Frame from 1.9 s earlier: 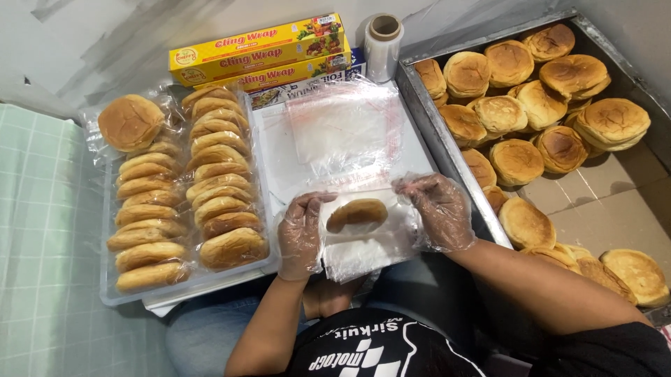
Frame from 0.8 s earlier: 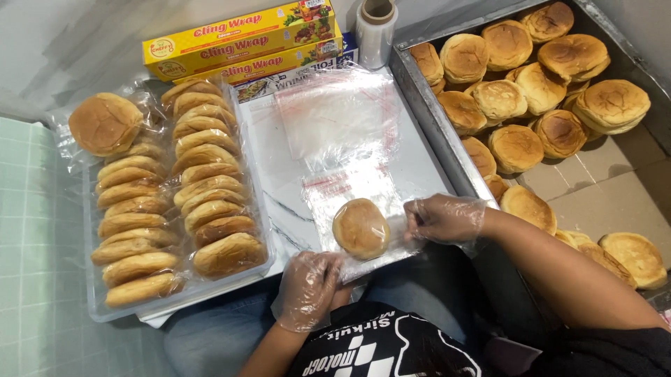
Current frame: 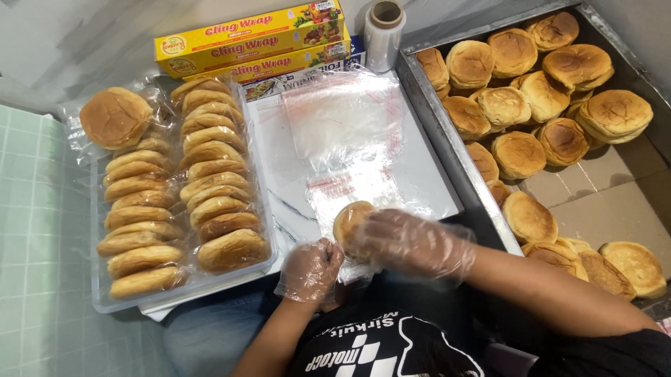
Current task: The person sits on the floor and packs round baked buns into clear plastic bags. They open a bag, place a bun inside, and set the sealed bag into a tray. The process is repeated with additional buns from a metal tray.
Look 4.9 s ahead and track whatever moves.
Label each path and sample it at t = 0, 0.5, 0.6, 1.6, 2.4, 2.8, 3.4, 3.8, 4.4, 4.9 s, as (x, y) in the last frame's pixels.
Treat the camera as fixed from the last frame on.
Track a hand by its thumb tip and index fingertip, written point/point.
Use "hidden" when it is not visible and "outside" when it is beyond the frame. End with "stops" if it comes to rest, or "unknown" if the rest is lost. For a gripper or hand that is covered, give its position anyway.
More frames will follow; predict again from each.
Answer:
round bun in a clear plastic bag: (356, 227) (357, 227) (357, 227) (344, 231) (360, 245) (337, 207) (321, 202) (321, 215) (358, 238) (317, 215)
left hand: (336, 246)/(325, 261) (336, 242)/(328, 245) (332, 239)/(327, 223) (347, 244)/(346, 226) (363, 255)/(367, 241) (333, 222)/(335, 197) (315, 207)/(314, 195) (318, 225)/(328, 238) (354, 247)/(348, 240) (312, 222)/(303, 198)
right hand: (368, 257)/(364, 237) (373, 258)/(357, 230) (366, 264)/(353, 229) (385, 216)/(357, 229) (376, 190)/(362, 185) (372, 202)/(361, 186) (360, 221)/(354, 194) (404, 211)/(362, 150) (385, 172)/(376, 137) (368, 219)/(358, 211)

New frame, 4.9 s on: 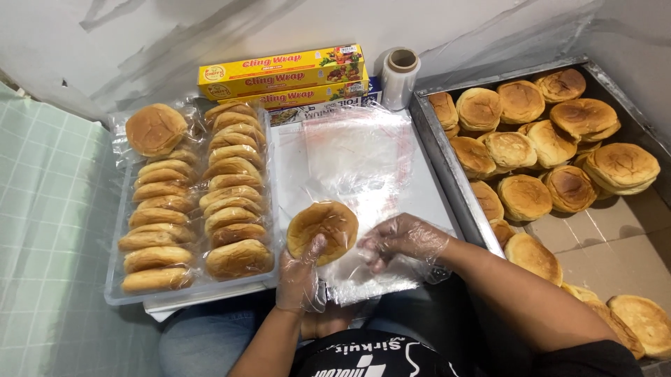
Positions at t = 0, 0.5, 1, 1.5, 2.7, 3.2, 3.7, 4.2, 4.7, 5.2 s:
round bun in a clear plastic bag: (322, 232) (330, 234) (356, 261) (356, 285) (235, 120) stops
round bun in a clear plastic bag: (155, 130) (155, 130) (155, 130) (155, 130) (155, 130) (162, 125) (169, 124) (171, 126) (169, 124) (164, 126)
left hand: (316, 237)/(311, 215) (330, 240)/(326, 212) (318, 245)/(322, 209) (356, 285)/(359, 257) (231, 107)/(206, 102) (152, 90)/(115, 98) (185, 120)/(141, 98) (198, 110)/(179, 94) (200, 107)/(169, 76) (355, 271)/(359, 249)
right hand: (370, 241)/(361, 233) (364, 247)/(358, 207) (371, 256)/(357, 203) (363, 283)/(346, 215) (385, 192)/(386, 170) (385, 200)/(380, 174) (379, 203)/(376, 181) (379, 205)/(376, 184) (383, 206)/(373, 187) (373, 242)/(363, 230)

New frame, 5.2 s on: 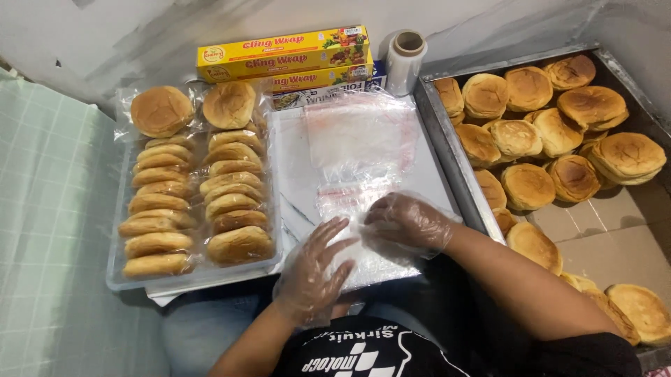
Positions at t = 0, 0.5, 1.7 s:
empty clear plastic bag: (365, 237) (367, 234) (341, 127)
left hand: (355, 261)/(358, 239) (356, 224)/(354, 218) (351, 223)/(352, 213)
right hand: (372, 232)/(363, 220) (374, 220)/(371, 211) (380, 96)/(373, 91)

